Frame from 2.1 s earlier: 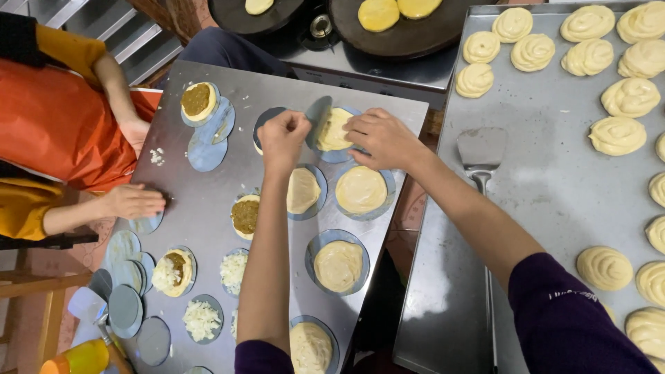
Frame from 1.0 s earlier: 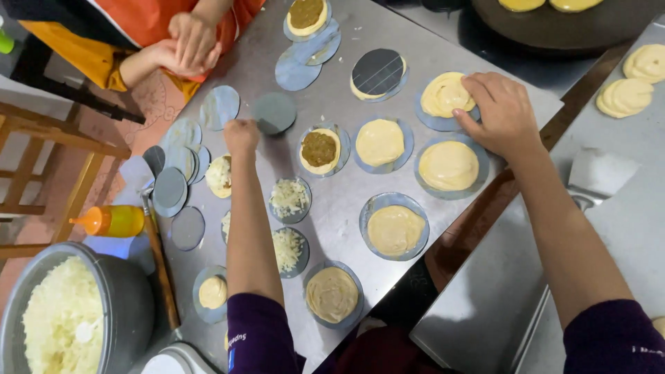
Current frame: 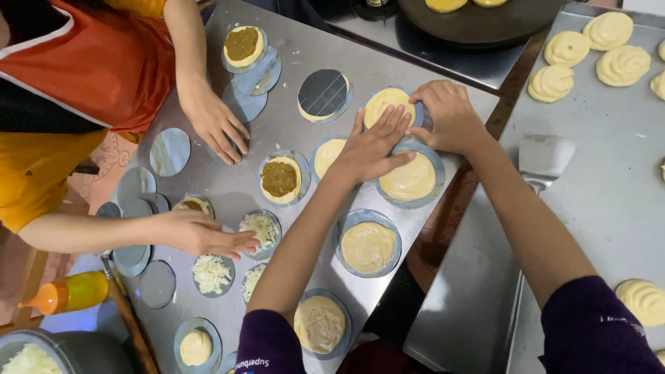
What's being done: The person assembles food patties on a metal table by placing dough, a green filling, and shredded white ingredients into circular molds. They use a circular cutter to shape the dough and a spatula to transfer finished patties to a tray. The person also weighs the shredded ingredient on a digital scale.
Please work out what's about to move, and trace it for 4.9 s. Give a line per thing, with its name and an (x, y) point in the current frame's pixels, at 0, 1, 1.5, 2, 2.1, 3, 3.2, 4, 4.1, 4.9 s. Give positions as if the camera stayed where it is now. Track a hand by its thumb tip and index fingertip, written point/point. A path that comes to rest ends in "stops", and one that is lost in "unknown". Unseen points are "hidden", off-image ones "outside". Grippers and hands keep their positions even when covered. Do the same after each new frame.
left hand: (417, 153)/(411, 116) (343, 264)/(348, 230) outside outside outside outside outside outside outside outside
right hand: (401, 132)/(413, 101) (407, 117)/(415, 89) unknown

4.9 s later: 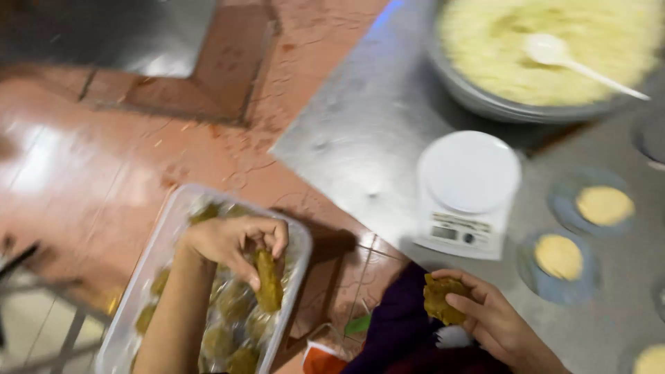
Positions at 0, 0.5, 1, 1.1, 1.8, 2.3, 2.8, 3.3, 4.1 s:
green filling patty: (444, 298) outside outside outside stops
green filling patty: (268, 280) (639, 291) outside outside outside outside outside outside outside
left hand: (262, 287)/(275, 258) (571, 280)/(581, 259) (605, 316)/(616, 288) (604, 313)/(616, 286) outside outside outside outside outside
right hand: (447, 297)/(434, 276) outside outside outside outside outside outside outside outside

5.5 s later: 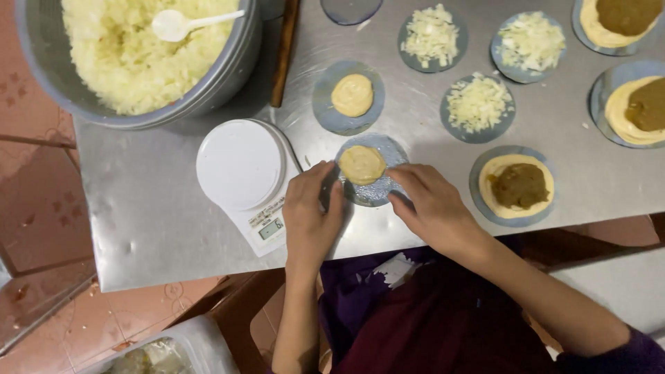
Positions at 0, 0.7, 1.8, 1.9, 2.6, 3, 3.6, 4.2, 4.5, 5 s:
dough piece on blue disc: (365, 166) (363, 163) (377, 156) stops
dark grey plastic disc: hidden hidden outside outside (379, 166) hidden hidden hidden (372, 160) (372, 160)
left hand: (339, 182)/(333, 163) (341, 43)/(330, 27) outside outside (389, 143)/(381, 113) (414, 150)/(420, 107) (418, 154)/(426, 114) (414, 161)/(405, 144) (394, 193)/(378, 175) (393, 183)/(381, 175)
right hand: (394, 192)/(390, 175) (393, 180)/(392, 166) (399, 174)/(397, 165) (398, 174)/(398, 165) (412, 170)/(408, 167) (419, 167)/(414, 165) (421, 173)/(416, 168) stops

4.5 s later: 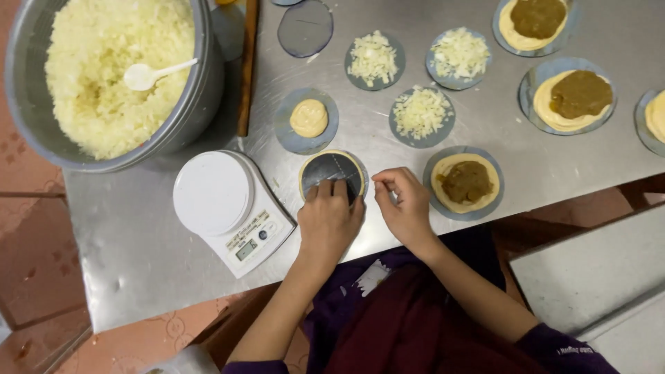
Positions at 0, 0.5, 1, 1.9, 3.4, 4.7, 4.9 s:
dough piece on blue disc: (334, 175) (334, 175) (334, 175) (334, 175) (334, 175) (355, 190) (357, 190)
dark grey plastic disc: (332, 175) (332, 175) (328, 177) (335, 186) (296, 166) stops
left hand: (359, 203)/(342, 189) (355, 195)/(344, 189) (351, 195)/(346, 190) (351, 203)/(352, 208) (372, 221)/(358, 189) (363, 221)/(363, 223) (361, 224)/(360, 228)
right hand: (381, 181)/(376, 179) (378, 179)/(372, 177) (363, 186)/(357, 186) (349, 215)/(352, 208) (367, 201)/(367, 167) (348, 152)/(353, 153) (361, 157)/(348, 159)

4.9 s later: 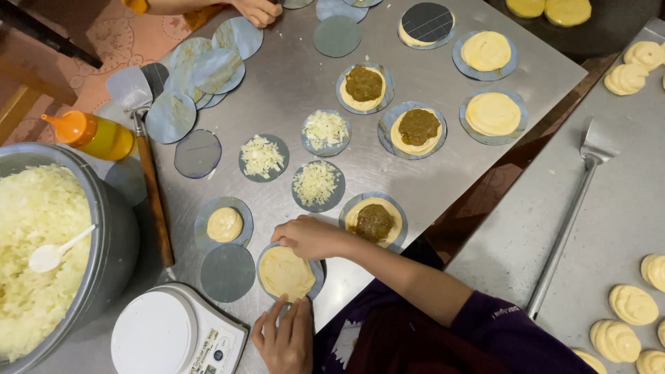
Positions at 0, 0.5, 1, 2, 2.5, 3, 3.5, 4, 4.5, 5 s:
dough piece on blue disc: (288, 272) (309, 219) (274, 91) (278, 104) stops
dough piece on blue disc: (224, 224) (224, 224) (224, 224) (224, 224) (237, 232) (251, 241) (268, 251) (247, 240) stops
dark grey plastic disc: hidden hidden hidden (247, 114) (221, 227) (224, 223) (274, 249) (262, 245) stops
left hand: (305, 301)/(305, 305) (302, 228)/(291, 214) (285, 100)/(238, 89) (238, 126)/(247, 105) (223, 248)/(229, 219) (259, 224)/(202, 208) (291, 203)/(252, 184) (292, 195)/(270, 175) (284, 197)/(265, 182) (322, 252)/(284, 227)
right hand: (283, 241)/(275, 245) (386, 173)/(372, 164) (422, 178)/(419, 175) (425, 183)/(420, 179) (425, 179)/(420, 176) (425, 182)/(419, 175) (318, 279)/(315, 278) (299, 287)/(288, 267) (299, 287)/(288, 269) (300, 286)/(289, 274)

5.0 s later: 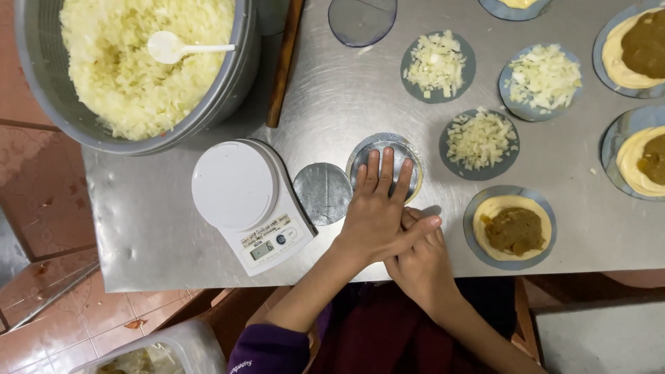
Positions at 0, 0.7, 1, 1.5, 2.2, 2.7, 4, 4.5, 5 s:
dark grey plastic disc: (384, 172) (384, 172) (384, 172) (384, 172) (378, 152) (374, 146) (300, 70) (327, 72) (327, 72)
left hand: (441, 225)/(407, 163) (375, 184)/(378, 178) (367, 202)/(375, 201) (386, 197)/(385, 193) (388, 184)/(378, 167) (392, 177)/(374, 166) (273, 101)/(256, 79) (374, 206)/(378, 164) (372, 113)/(352, 125)
right hand: (385, 233)/(384, 216) (430, 228)/(426, 216) (420, 230)/(414, 220) (413, 212)/(410, 193) (401, 206)/(403, 179) (398, 204)/(403, 184) (380, 179)/(389, 145) (410, 176)/(406, 142) (395, 202)/(397, 185)

